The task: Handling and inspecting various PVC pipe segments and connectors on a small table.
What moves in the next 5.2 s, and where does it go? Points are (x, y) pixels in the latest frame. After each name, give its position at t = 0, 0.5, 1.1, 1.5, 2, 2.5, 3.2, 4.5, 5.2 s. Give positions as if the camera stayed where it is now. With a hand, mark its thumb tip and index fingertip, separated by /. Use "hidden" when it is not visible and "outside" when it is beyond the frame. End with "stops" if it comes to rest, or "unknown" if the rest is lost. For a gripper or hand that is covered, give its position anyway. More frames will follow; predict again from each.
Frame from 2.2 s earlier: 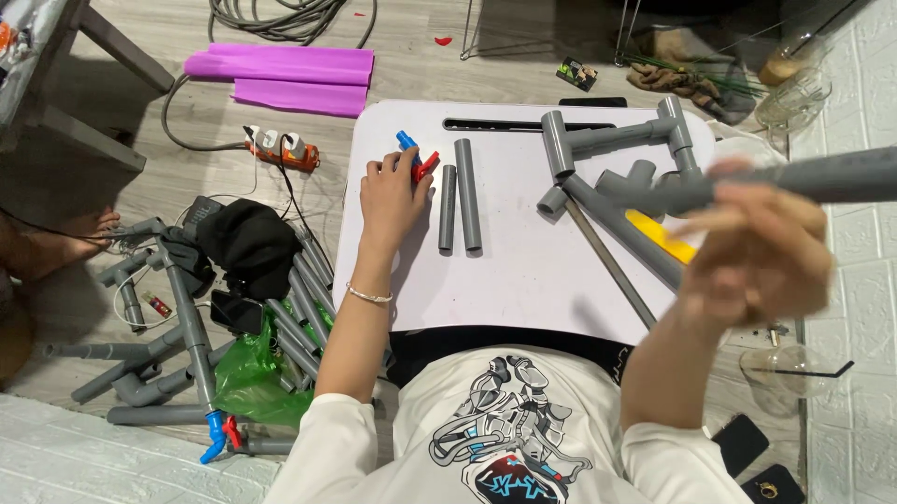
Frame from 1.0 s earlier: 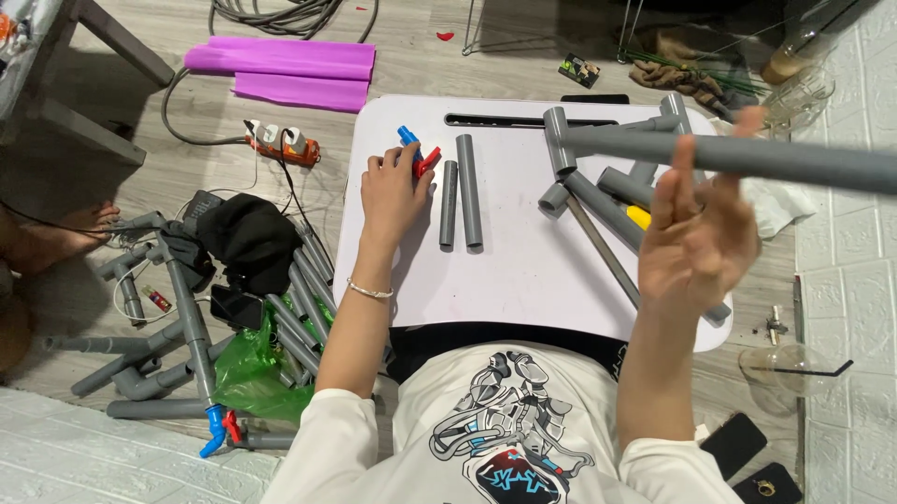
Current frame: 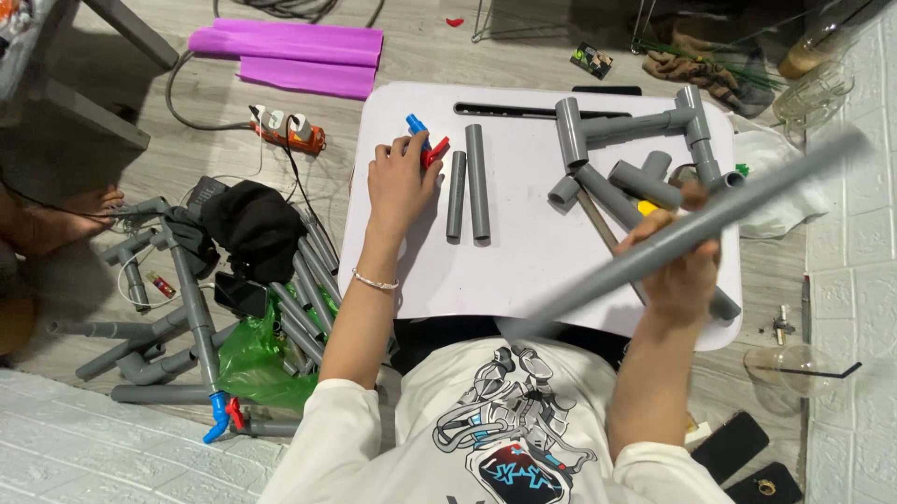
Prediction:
long grey PVC pipe: (687, 234) (556, 259) (638, 133) (658, 145) (788, 212) (697, 206) (630, 218) (632, 275) (647, 232)
left hand: (438, 165)/(425, 136) (439, 164)/(426, 135) (438, 164)/(424, 136) (435, 163)/(422, 136) (433, 163)/(421, 136) (432, 166)/(420, 138) (438, 160)/(423, 133) (461, 150)/(444, 173) (449, 436)/(501, 434)
right hand: (715, 246)/(688, 193) (550, 239)/(534, 206) (680, 163)/(660, 185) (660, 222)/(632, 227) (710, 268)/(724, 233) (781, 210)/(863, 177) (756, 218)/(683, 133) (694, 269)/(616, 247) (631, 257)/(632, 248)

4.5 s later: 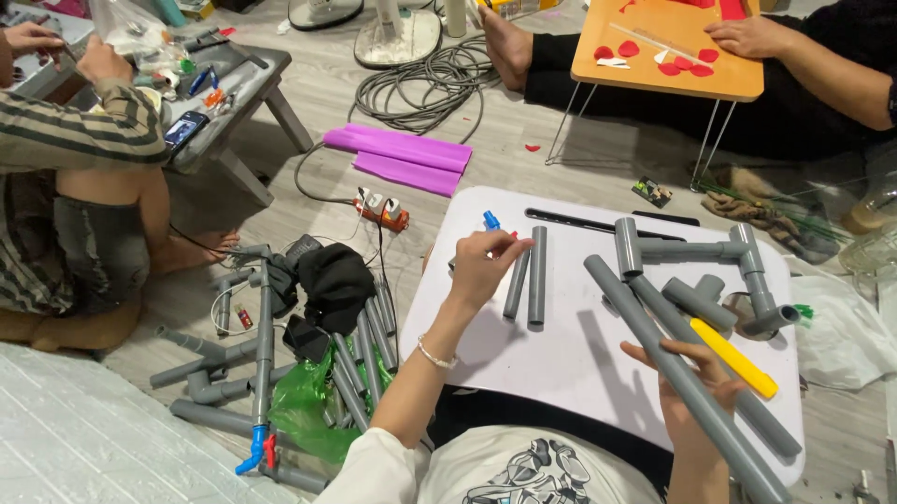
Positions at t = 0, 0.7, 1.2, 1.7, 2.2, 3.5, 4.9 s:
long grey PVC pipe: (680, 378) (696, 341) (724, 340) (715, 351) (675, 332) (750, 305) (797, 303)
left hand: (533, 243)/(515, 258) (489, 489)/outside (507, 495)/outside unknown
right hand: (741, 380)/(665, 350) (680, 362)/(681, 354) (689, 373)/(753, 328) (684, 370)/(691, 341) (668, 306)/(658, 273) (683, 323)/(659, 302) (752, 335)/(845, 297)

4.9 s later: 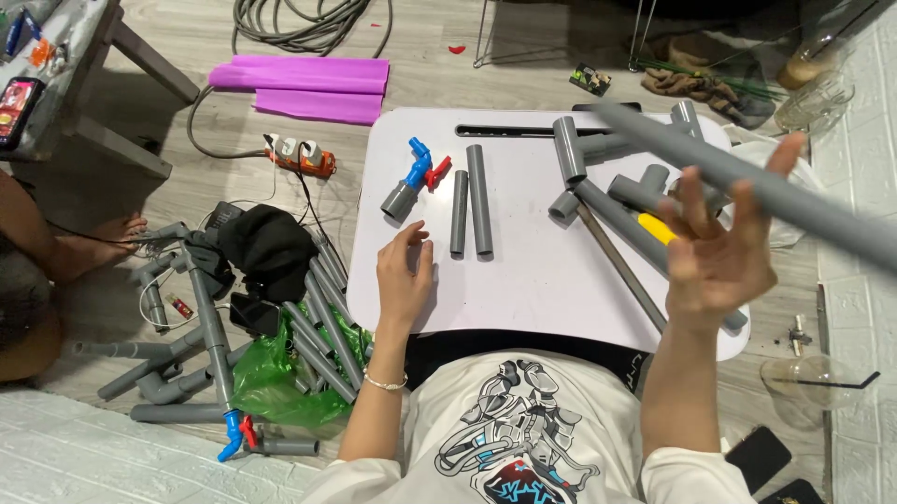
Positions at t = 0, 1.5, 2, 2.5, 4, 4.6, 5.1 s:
long grey PVC pipe: (750, 185) (603, 244) (686, 250) (685, 258) (670, 272) (561, 357) (579, 340)
left hand: (429, 245)/(425, 227) (435, 243)/(430, 224) (436, 245)/(431, 227) (435, 247)/(430, 229) (441, 249)/(431, 260) (442, 246)/(442, 244) (444, 244)/(443, 241)
right hand: (705, 228)/(799, 168) (562, 279)/(602, 201) (642, 260)/(647, 220) (678, 241)/(695, 240) (698, 277)/(664, 226) (528, 335)/(500, 285) (574, 301)/(559, 268)

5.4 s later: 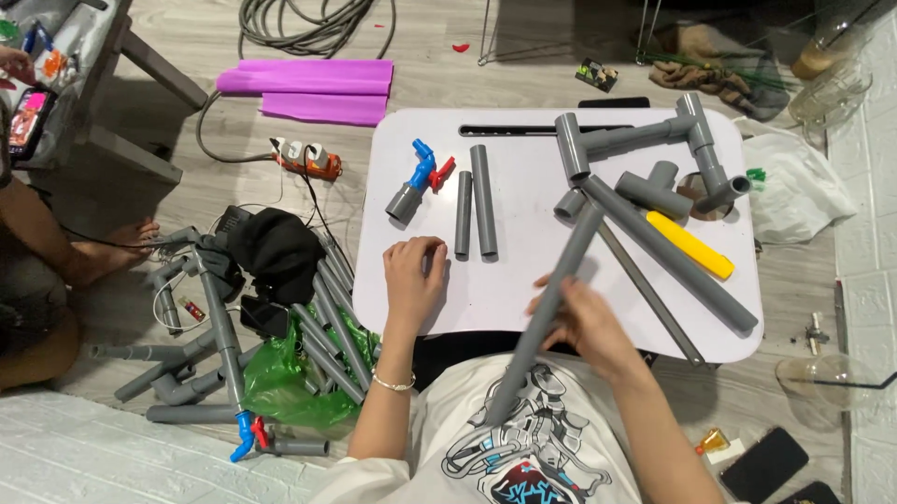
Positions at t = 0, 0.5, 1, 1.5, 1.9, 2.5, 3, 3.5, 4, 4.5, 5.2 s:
long grey PVC pipe: (547, 314) (517, 328) (572, 275) (599, 222) (614, 233) (716, 213) (554, 231) (528, 273) (599, 239) (657, 241) (585, 347)
medium grey PVC pipe: (484, 200) (484, 200) (484, 200) (484, 200) (484, 200) (484, 200) (484, 200) (463, 207) stops
left hand: (444, 247)/(444, 245) (445, 247)/(445, 248) (445, 249)/(446, 251) (444, 249)/(446, 254) (445, 250)/(447, 254) (441, 252)/(444, 255) (427, 242)/(414, 222) (491, 260)/(485, 233) (486, 255)/(485, 237) stops
right hand: (573, 283)/(542, 281) (516, 339)/(509, 320) (560, 290)/(561, 258) (595, 180)/(583, 210) (631, 218)/(602, 201) (735, 217)/(739, 158) (564, 245)/(551, 252) (516, 260)/(544, 251) (601, 247)/(588, 223) (678, 240)/(655, 188) (564, 294)/(521, 296)

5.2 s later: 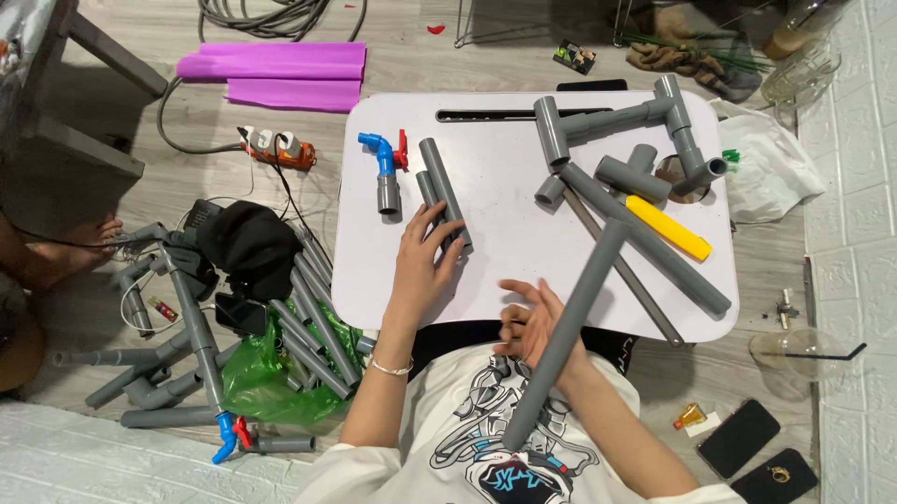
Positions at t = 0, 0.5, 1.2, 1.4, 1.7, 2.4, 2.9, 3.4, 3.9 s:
long grey PVC pipe: (566, 333) (515, 330) (620, 182) (569, 196) (525, 224) (528, 228) (685, 194) (593, 216) (457, 363)
left hand: (461, 240)/(463, 223) (460, 240)/(463, 224) (461, 242)/(463, 225) (461, 242)/(463, 224) (461, 243)/(462, 224) (459, 240)/(459, 222) (460, 241)/(458, 223) (455, 238)/(456, 219) (432, 257)/(439, 238)
right hand: (545, 281)/(502, 284) (520, 326)/(502, 310) (626, 131)/(580, 138) (537, 165)/(528, 143) (540, 224)/(516, 165) (523, 246)/(499, 219) (686, 209)/(690, 165) (583, 183)/(563, 142) (468, 338)/(458, 311)

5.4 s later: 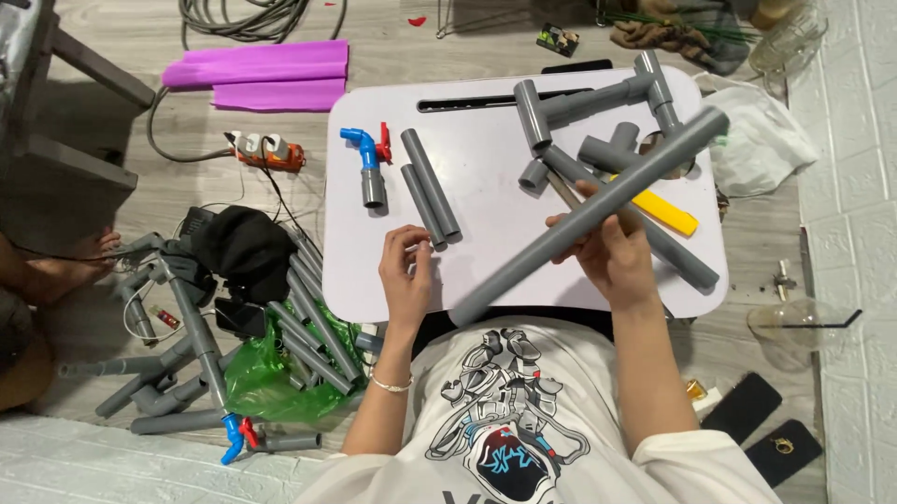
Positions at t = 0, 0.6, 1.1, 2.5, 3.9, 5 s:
long grey PVC pipe: (596, 213) (532, 240) (664, 214) (596, 238) (674, 177) (493, 223)
left hand: (423, 241)/(428, 237) (418, 242)/(420, 232) (423, 243)/(425, 235) (431, 241)/(434, 234) (413, 209)/(415, 200) (442, 234)/(435, 214)
right hand: (610, 220)/(576, 186) (533, 238)/(506, 229) (656, 221)/(672, 198) (607, 198)/(562, 215) (559, 262)/(578, 189) (479, 211)/(502, 213)

